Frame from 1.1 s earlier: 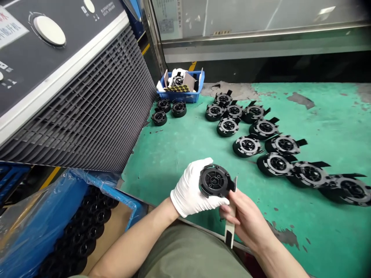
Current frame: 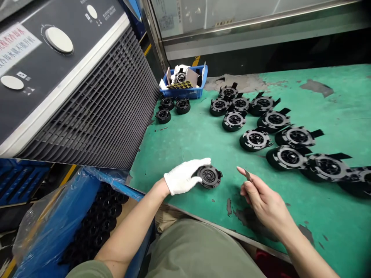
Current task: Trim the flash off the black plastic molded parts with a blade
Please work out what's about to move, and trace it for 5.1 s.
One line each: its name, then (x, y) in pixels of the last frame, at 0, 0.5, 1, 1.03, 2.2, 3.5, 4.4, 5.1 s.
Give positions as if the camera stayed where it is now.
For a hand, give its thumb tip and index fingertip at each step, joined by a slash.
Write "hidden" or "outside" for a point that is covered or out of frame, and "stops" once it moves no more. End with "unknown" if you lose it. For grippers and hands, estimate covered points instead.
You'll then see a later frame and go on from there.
black round molded part: (209, 176) (212, 188) (216, 197) stops
trimming knife with pale handle: (249, 178) (244, 186) (239, 200) (237, 200) (230, 194) (230, 198) (231, 198) (231, 191)
left hand: (201, 180)/(206, 162) (218, 200)/(220, 170) (218, 208)/(222, 181) (218, 207)/(222, 181) (215, 201)/(218, 179) stops
right hand: (243, 180)/(235, 169) (246, 191)/(235, 182) (246, 207)/(233, 203) (246, 208)/(233, 204) (232, 197)/(230, 196) (249, 207)/(227, 194) (243, 207)/(225, 196) (235, 194)/(229, 193)

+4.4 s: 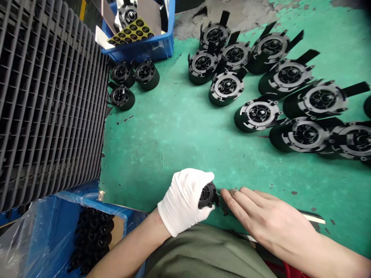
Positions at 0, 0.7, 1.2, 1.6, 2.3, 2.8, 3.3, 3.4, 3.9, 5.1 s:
black round molded part: (207, 195) (206, 195) (206, 194) (205, 194) (205, 194) (205, 192) (204, 190) (203, 189) (185, 185) (192, 181)
trimming knife with pale handle: (226, 195) (226, 188) (222, 190) (221, 190) (221, 191) (219, 188) (223, 188) (238, 176) (253, 170) (211, 185)
left hand: (208, 198)/(212, 175) (205, 198)/(210, 175) (206, 198)/(210, 174) (206, 197)/(210, 174) (207, 198)/(209, 173) (207, 199)/(208, 172) (207, 201)/(208, 172) (208, 201)/(209, 174) (189, 198)/(181, 201) (191, 189)/(189, 174)
right hand: (241, 205)/(218, 195) (231, 192)/(223, 189) (237, 194)/(231, 202) (232, 193)/(231, 202) (244, 200)/(226, 199) (241, 195)/(224, 195) (229, 188)/(225, 191) (238, 182)/(228, 181) (240, 173)/(231, 166) (220, 190)/(206, 181)

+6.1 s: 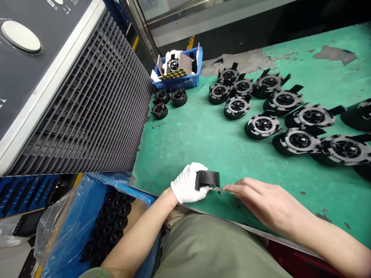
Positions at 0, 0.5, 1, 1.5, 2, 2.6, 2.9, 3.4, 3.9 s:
trimming knife with pale handle: (223, 190) (219, 176) (218, 175) (217, 184) (219, 175) (218, 174) (216, 174) (216, 177) (216, 178)
right hand: (242, 189)/(227, 188) (233, 181)/(217, 175) (241, 185)/(216, 174) (242, 187)/(217, 181) (229, 182)/(218, 176) (226, 180)/(215, 174) (225, 180)/(213, 174) (238, 182)/(214, 176) (241, 182)/(215, 177)

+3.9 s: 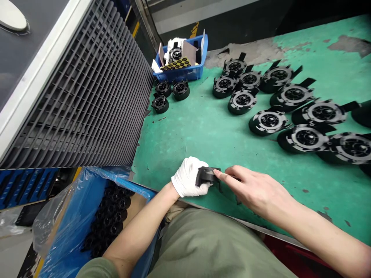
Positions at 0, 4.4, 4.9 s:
black round molded part: (208, 176) (159, 120) (159, 120)
trimming knife with pale handle: (218, 175) (224, 159) (275, 165)
left hand: (208, 182)/(202, 178) (226, 164)/(218, 162) (273, 175)/(251, 170)
right hand: (243, 179)/(217, 173) (332, 89)/(344, 81) (272, 165)/(247, 162)

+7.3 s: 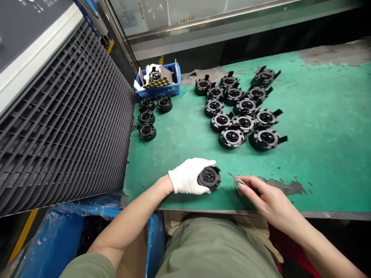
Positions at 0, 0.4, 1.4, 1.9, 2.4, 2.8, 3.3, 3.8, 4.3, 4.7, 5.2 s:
trimming knife with pale handle: (240, 181) (226, 178) (221, 172) (221, 173) (231, 178) (228, 173) (229, 172) (236, 171) (228, 174) stops
black round molded part: (209, 178) (209, 179) (210, 178) (211, 178) (206, 170) (217, 177) stops
left hand: (209, 192)/(214, 163) (214, 200)/(214, 165) (219, 202)/(217, 159) (220, 203)/(217, 162) (219, 195)/(206, 154) (219, 198)/(213, 159) (223, 196)/(218, 168) (223, 197)/(217, 167) stops
right hand: (239, 185)/(233, 182) (231, 185)/(225, 179) (229, 171)/(222, 172) (233, 172)/(223, 175) (235, 181)/(230, 177) (236, 175)/(230, 173) (238, 172)/(227, 172) (244, 174)/(235, 172) (238, 177)/(232, 176) (246, 175)/(232, 175) (244, 170)/(230, 173)

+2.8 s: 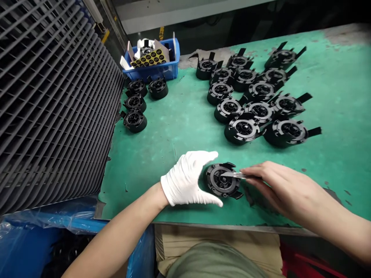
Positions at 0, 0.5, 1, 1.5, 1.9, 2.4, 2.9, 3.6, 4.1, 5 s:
trimming knife with pale handle: (238, 175) (237, 174) (248, 172) (238, 177) (237, 178) (238, 176) (237, 174) (238, 171) (237, 171) (245, 174)
left hand: (224, 208)/(217, 157) (230, 205)/(223, 168) (230, 208)/(221, 167) (230, 206)/(220, 169) (231, 207)/(221, 170) (230, 209)/(223, 169) (230, 208)/(222, 169) (231, 209)/(224, 170) (232, 210)/(224, 172) (238, 208)/(223, 172)
right hand: (248, 178)/(240, 175) (249, 174)/(235, 173) (258, 177)/(247, 173) (253, 181)/(244, 180) (262, 178)/(241, 178) (260, 172)/(240, 175) (254, 172)/(239, 172) (260, 163)/(239, 168) (256, 162)/(239, 173) (255, 178)/(246, 172)

